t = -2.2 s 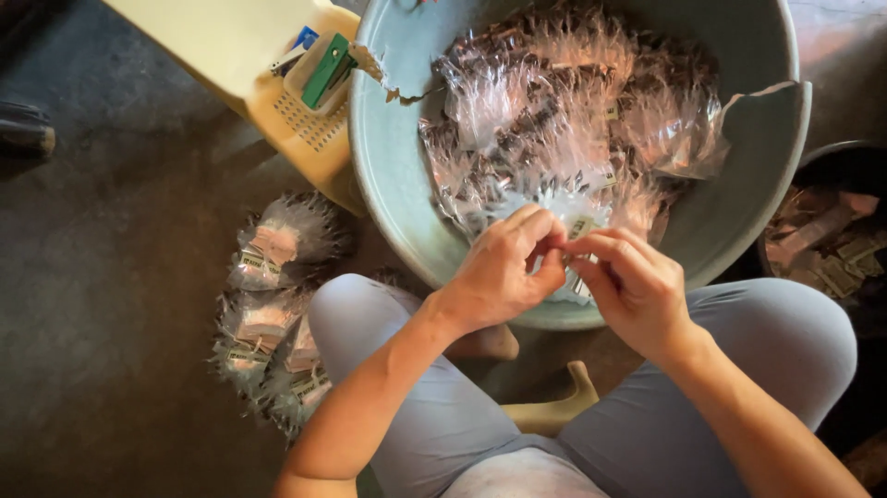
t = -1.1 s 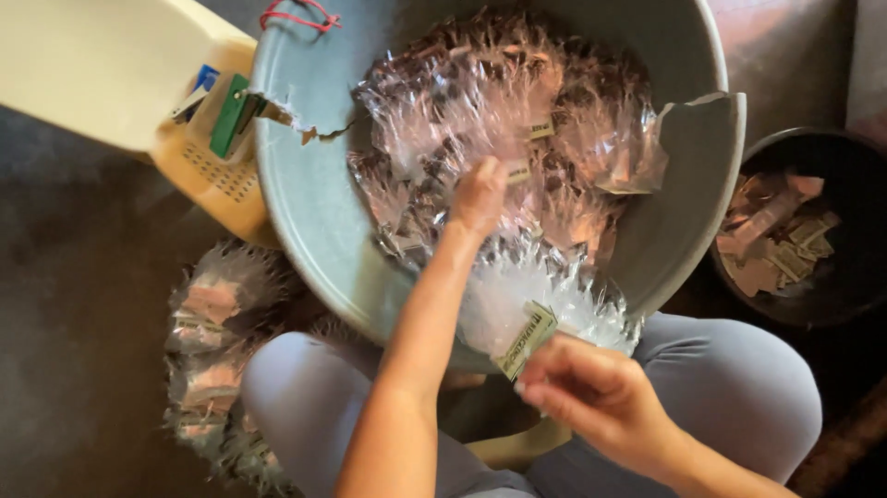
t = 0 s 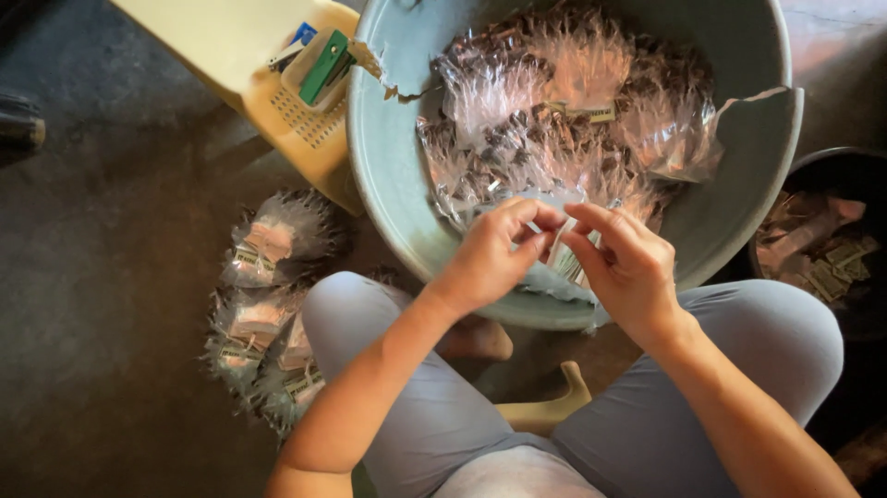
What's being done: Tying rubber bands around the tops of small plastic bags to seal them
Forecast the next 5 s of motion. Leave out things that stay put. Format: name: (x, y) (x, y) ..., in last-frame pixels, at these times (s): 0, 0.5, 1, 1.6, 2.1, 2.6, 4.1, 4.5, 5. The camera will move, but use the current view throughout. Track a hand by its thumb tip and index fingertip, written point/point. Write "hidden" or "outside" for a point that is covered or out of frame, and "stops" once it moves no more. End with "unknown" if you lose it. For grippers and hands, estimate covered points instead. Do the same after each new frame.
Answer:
bundle of small clear plastic bags: (552, 249) (584, 228) (658, 232) (580, 238) (566, 259) (524, 285) (495, 293) (511, 284) (503, 304)
small clear labelled plastic bag: (678, 145) (678, 145) (688, 138) (547, 138) (560, 209) hidden hidden hidden hidden
left hand: (547, 238)/(563, 224) (616, 221)/(623, 213) (683, 176)/(682, 178) (529, 151)/(528, 121) (548, 229)/(562, 200) (513, 206)/(517, 199) (536, 250)/(548, 234) (543, 266)/(548, 233) (511, 282)/(532, 254)
right hand: (568, 230)/(569, 212) (617, 226)/(616, 223) (597, 296)/(600, 287) (623, 240)/(621, 237) (566, 209)/(566, 211) (572, 237)/(577, 226) (590, 248)/(569, 240) (580, 217)/(588, 212) (585, 246)/(568, 230)

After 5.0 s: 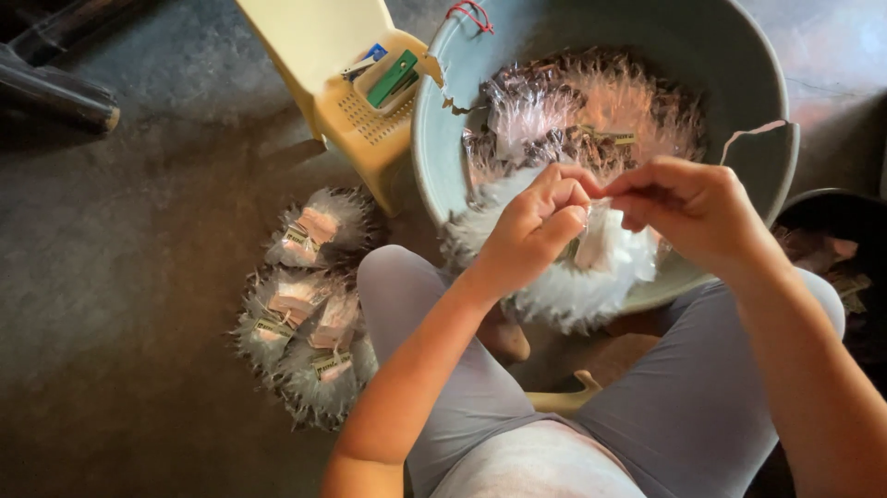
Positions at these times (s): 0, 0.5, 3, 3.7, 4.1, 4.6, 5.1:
bundle of small clear plastic bags: (557, 249) (532, 202) (251, 483) hidden hidden hidden (361, 393)
long clear plastic strip: (829, 257) (829, 257) (829, 257) (829, 257) (814, 274) (841, 270) (730, 217)
left hand: (574, 218)/(595, 194) (599, 223)/(594, 171) (235, 385)/(220, 398) unknown
right hand: (627, 209)/(615, 194) (616, 216)/(603, 202) (764, 203)/(776, 196) (747, 304)/(749, 297) (792, 311)/(797, 310) outside (708, 251)/(723, 234)

